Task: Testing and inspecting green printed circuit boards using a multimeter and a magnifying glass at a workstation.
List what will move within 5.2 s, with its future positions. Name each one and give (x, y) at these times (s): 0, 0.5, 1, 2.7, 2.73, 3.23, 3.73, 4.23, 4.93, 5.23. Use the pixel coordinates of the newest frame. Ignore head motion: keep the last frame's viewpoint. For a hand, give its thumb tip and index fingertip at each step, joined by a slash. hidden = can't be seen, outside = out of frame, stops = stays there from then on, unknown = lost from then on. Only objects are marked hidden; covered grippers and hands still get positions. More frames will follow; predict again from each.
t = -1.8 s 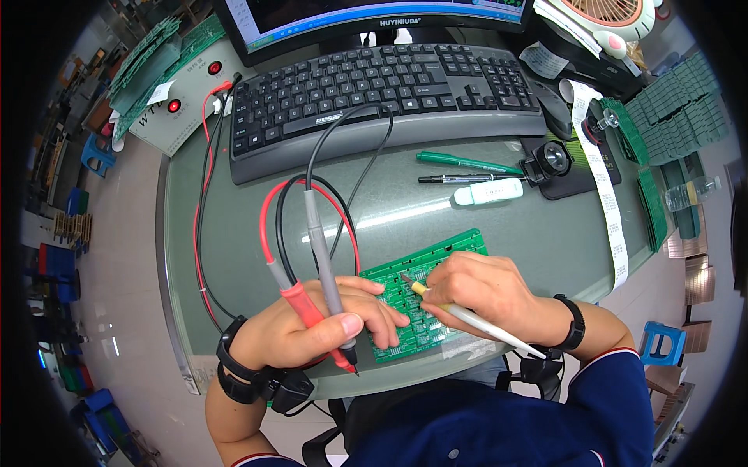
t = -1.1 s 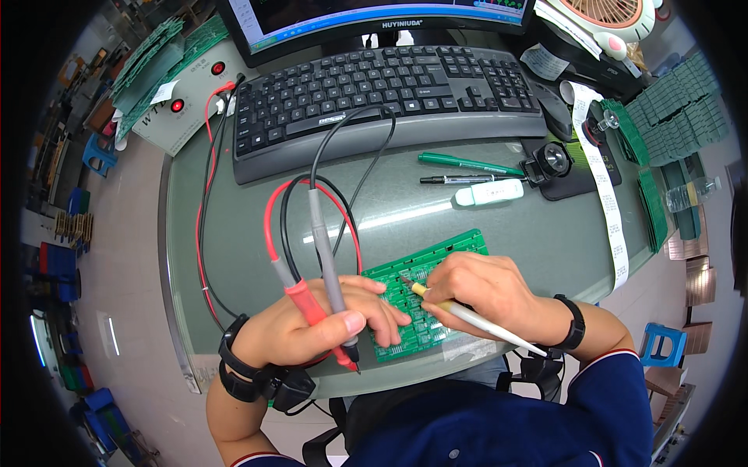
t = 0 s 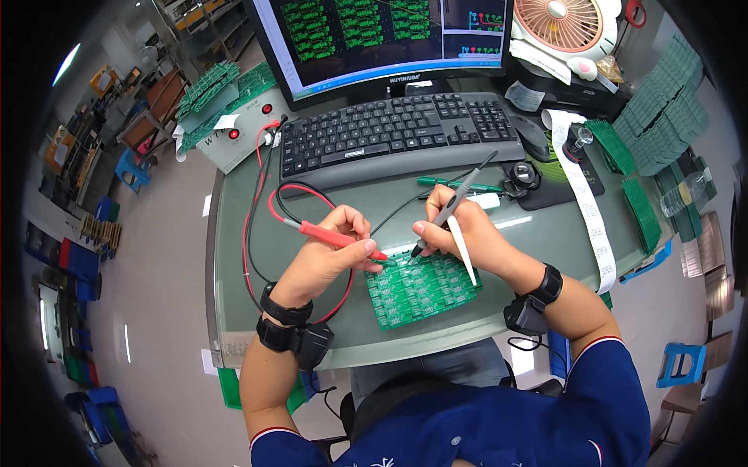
red multimeter probe: (341, 241) (344, 243) (344, 244) (315, 222) (312, 222) (337, 239) (319, 254) (255, 254) (287, 273) (287, 273)
gray multimeter probe: (446, 210) (447, 217) (445, 220) (295, 206) (292, 207) (321, 206) (317, 222) (257, 224) (306, 245) (306, 245)
white and yellow craft knife: (458, 238) (457, 243) (455, 245) (488, 169) (483, 184) (470, 264) (433, 294) (652, 209) (607, 283) (638, 233)
green circuit board: (422, 286) (422, 286) (422, 286) (422, 286) (422, 286) (424, 272) (433, 244) (648, 211) (656, 217) (656, 217)
left hand: (377, 242)/(363, 233) (380, 242)/(363, 233) (380, 244)/(360, 233) (335, 211)/(332, 217) (333, 211)/(332, 217) (338, 217)/(375, 241) (320, 221)/(353, 246) (266, 226)/(266, 246) (467, 312)/(476, 293) (587, 276)/(584, 250)
right hand: (413, 228)/(434, 224) (415, 232)/(434, 227) (412, 235)/(433, 230) (467, 159)/(476, 150) (463, 187)/(469, 168) (456, 298)/(440, 242) (391, 324)/(408, 218) (632, 210)/(651, 195) (593, 278)/(594, 257) (627, 222)/(606, 223)

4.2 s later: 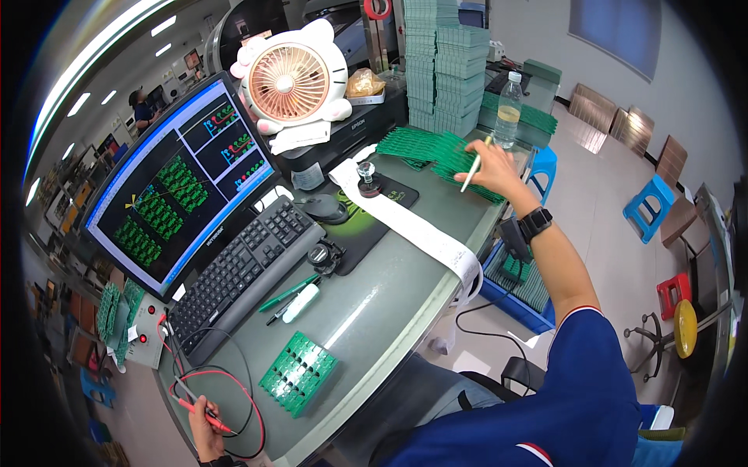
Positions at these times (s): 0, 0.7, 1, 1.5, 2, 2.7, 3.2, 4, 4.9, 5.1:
gray multimeter probe: (193, 397) (212, 399) stops
white and yellow craft knife: (475, 165) (466, 267) (463, 203) (445, 215) (430, 177) (370, 165) (367, 155) (488, 292) (461, 274) (434, 293)
long white paper strip: (414, 229) (398, 228) (402, 229) (404, 229) (404, 229) (409, 227) (416, 231) (426, 233) (421, 218) (423, 219)
left hand: (199, 396)/(209, 409) (307, 393)/(313, 376) (434, 283)/(422, 261) (440, 275)/(423, 253) (440, 275)/(425, 251) (474, 321)/(462, 288) (487, 333)/(473, 290) (241, 394)/(257, 409) (157, 411)/(176, 427) (158, 410)/(176, 425)
right hand: (454, 184)/(467, 152) (447, 275)/(438, 257) (440, 208)/(429, 222) (428, 231)/(424, 227) (410, 182)/(405, 171) (362, 178)/(359, 167) (359, 165)/(356, 151) (457, 291)/(446, 285) (444, 272)/(443, 261) (412, 296)/(411, 282)

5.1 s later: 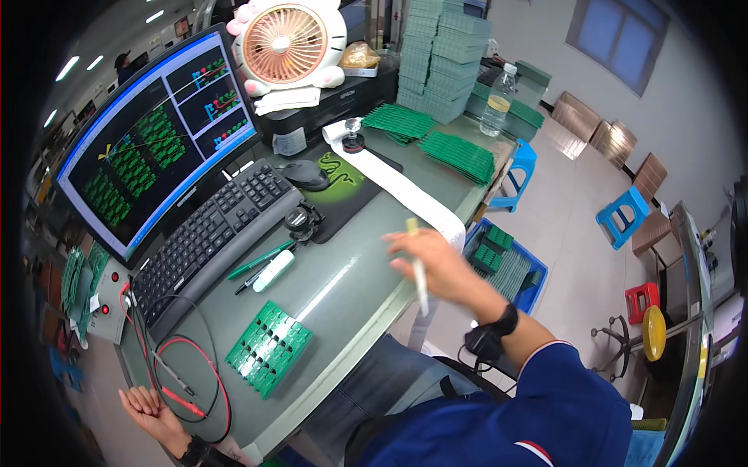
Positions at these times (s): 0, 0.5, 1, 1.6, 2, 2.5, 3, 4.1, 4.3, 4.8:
red multimeter probe: (183, 403) (183, 403) (183, 403) (183, 403) (183, 403) (183, 403) (183, 403) (183, 403) (197, 407) (155, 393)
gray multimeter probe: (174, 375) (174, 375) (174, 375) (174, 375) (174, 375) (174, 375) (174, 375) (174, 375) (174, 372) (149, 371)
white and yellow craft knife: (417, 266) (239, 269) (247, 264) (241, 275) (238, 221) (273, 169) (273, 161) (290, 171) (278, 176) (230, 263)
left hand: (120, 390)/(139, 408) (120, 389)/(139, 405) (120, 386)/(139, 403) (121, 386)/(139, 402) (123, 389)/(144, 406) (129, 387)/(151, 405) (129, 387)/(151, 404) (144, 371)/(156, 377) (178, 377)/(166, 385) (165, 392)/(162, 394)
right hand: (394, 268)/(393, 252) (220, 274)/(217, 258) (231, 262)/(231, 256) (229, 269)/(230, 264) (218, 221)/(213, 208) (261, 170)/(267, 170) (266, 161)/(268, 160) (276, 171)/(286, 167) (260, 178)/(268, 176) (215, 276)/(214, 267)

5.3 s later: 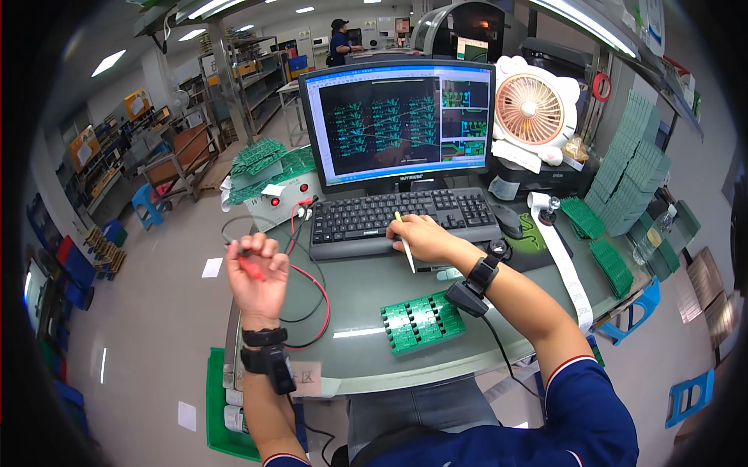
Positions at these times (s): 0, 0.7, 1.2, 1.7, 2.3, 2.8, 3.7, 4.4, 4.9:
red multimeter probe: (250, 269) (292, 261) (301, 268) (372, 289) (386, 300) stops
gray multimeter probe: (243, 251) (282, 254) (286, 258) (366, 262) (432, 265) (469, 287) stops
white and yellow craft knife: (406, 243) (416, 321) (410, 312) (447, 303) (450, 263) (473, 287) stops
green circuit board: (422, 321) (411, 325) (414, 319) (404, 316) (415, 319) stops
left hand: (236, 240)/(247, 245) (291, 248)/(300, 239) (298, 251)/(311, 248) (385, 272)/(404, 300) (403, 287)/(400, 311) (405, 292)/(400, 317) (407, 305)/(399, 299) stops
right hand: (396, 249)/(394, 239) (427, 352)/(391, 306) (412, 344)/(386, 306) (434, 342)/(429, 303) (417, 267)/(429, 266) (442, 302)/(457, 290) stops

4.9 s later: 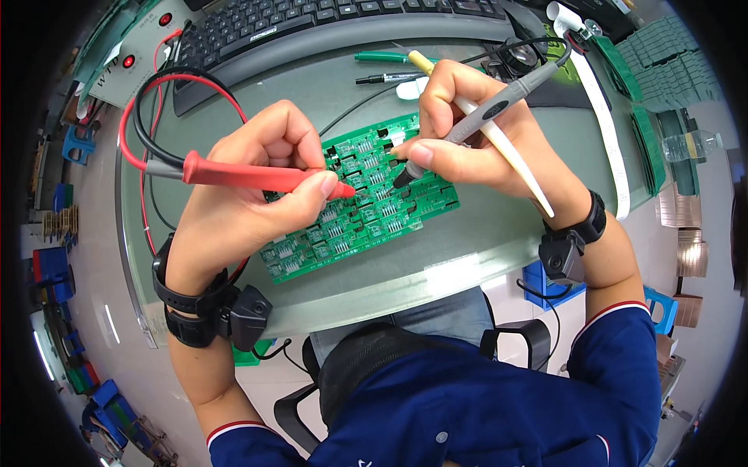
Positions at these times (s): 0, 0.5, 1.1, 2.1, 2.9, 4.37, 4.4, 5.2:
red multimeter probe: (267, 179) (271, 182) (272, 183) (277, 188) (225, 172) (220, 261) (220, 257) (163, 206)
gray multimeter probe: (473, 123) (476, 122) (474, 123) (472, 127) (183, 114) (222, 213) (223, 210) (168, 188)
white and yellow craft knife: (489, 128) (487, 130) (484, 131) (483, 132) (521, 82) (473, 159) (464, 169) (453, 158)
black folding magnifier: (514, 60) (514, 60) (514, 60) (514, 60) hidden (396, 194) (393, 203) (365, 196)
left hand: (330, 179)/(308, 162) (334, 182)/(310, 165) (336, 183)/(310, 169) (335, 184)/(311, 170) (263, 148)/(284, 187) (273, 264)/(327, 274) (274, 263)/(329, 274) (241, 253)/(306, 284)
right hand: (408, 156)/(446, 132) (408, 158)/(447, 140) (408, 161)/(449, 137) (410, 160)/(441, 143) (401, 64)/(391, 68) (440, 169)/(442, 149) (435, 180)/(433, 161) (424, 204)/(409, 170)

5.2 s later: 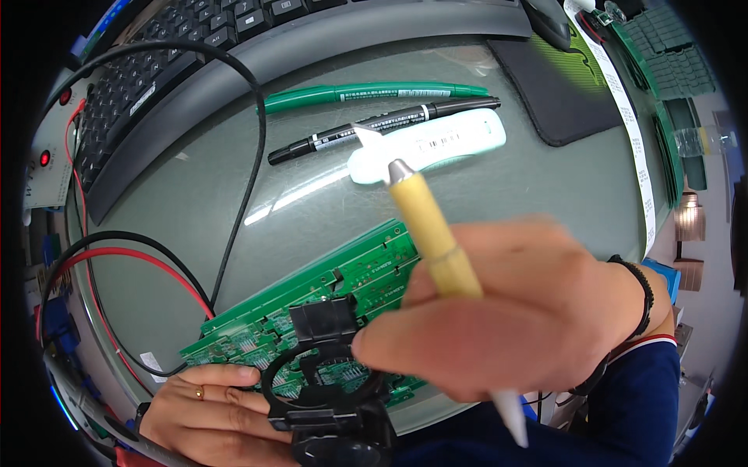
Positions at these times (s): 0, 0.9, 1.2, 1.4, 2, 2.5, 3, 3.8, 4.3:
gray multimeter probe: (117, 432) (120, 422) (121, 424) (121, 423) (116, 424) (117, 428) (135, 431) (124, 435) (126, 436)
white and yellow craft knife: (458, 286) (547, 411) (553, 418) (555, 410) (542, 407) (542, 411) (521, 408) (539, 411) (540, 415)
left hand: outside/(290, 459) (259, 461)/(284, 439) outside/(284, 442) outside/(278, 448) outside/(283, 451) outside/(282, 442) outside/(285, 432) outside/(282, 440) outside/(285, 443)
right hand: (416, 364)/(388, 332) (447, 389)/(430, 417) (424, 396)/(428, 398) (427, 389)/(423, 394) (420, 385)/(427, 386) (411, 402)/(415, 393) (415, 385)/(420, 380) (405, 387)/(413, 389) (415, 378)/(419, 378)

